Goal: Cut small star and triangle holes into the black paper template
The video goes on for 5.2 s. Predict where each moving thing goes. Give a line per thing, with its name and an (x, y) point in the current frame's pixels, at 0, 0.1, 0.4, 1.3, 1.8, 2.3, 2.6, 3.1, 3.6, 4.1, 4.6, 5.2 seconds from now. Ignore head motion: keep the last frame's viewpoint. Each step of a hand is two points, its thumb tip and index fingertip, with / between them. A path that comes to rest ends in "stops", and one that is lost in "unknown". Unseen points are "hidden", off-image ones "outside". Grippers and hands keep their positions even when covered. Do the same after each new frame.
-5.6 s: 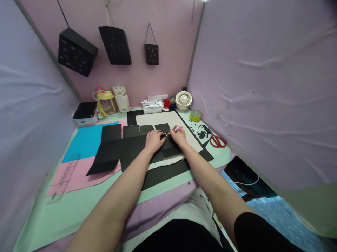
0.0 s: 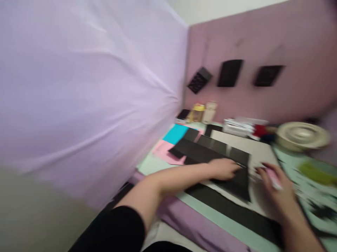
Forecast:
pink craft knife: (272, 177) (276, 176) (281, 172) (264, 162) (264, 163) (262, 163) (263, 166) stops
black paper box template: (203, 155) (200, 151) (198, 151) (196, 151) (196, 151) (194, 151) (194, 151) (194, 151) (195, 151) stops
left hand: (236, 174)/(242, 168) (235, 172)/(240, 166) (235, 170)/(235, 165) (244, 183)/(245, 181) (244, 181)/(243, 171) (247, 187)/(239, 176) (246, 188)/(239, 176) (246, 188)/(240, 177) (247, 191)/(241, 178) stops
right hand: (260, 168)/(262, 165) (266, 168)/(265, 164) (268, 161)/(262, 162) (252, 154)/(250, 155) (252, 155)/(248, 157) (250, 159)/(248, 160) (249, 161)/(250, 163) (250, 162)/(249, 162) (253, 164)/(255, 167) stops

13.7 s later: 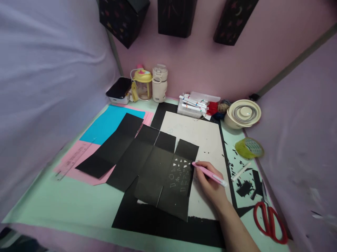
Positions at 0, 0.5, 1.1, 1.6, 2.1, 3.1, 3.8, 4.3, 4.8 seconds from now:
pink craft knife: (209, 174) (214, 176) (213, 174) (212, 178) (206, 178) (190, 174) stops
right hand: (198, 169)/(195, 166) (196, 172)/(197, 168) (198, 173)/(199, 167) (195, 175)/(196, 165) (193, 177)/(195, 163) (147, 239)/(142, 223) outside outside outside

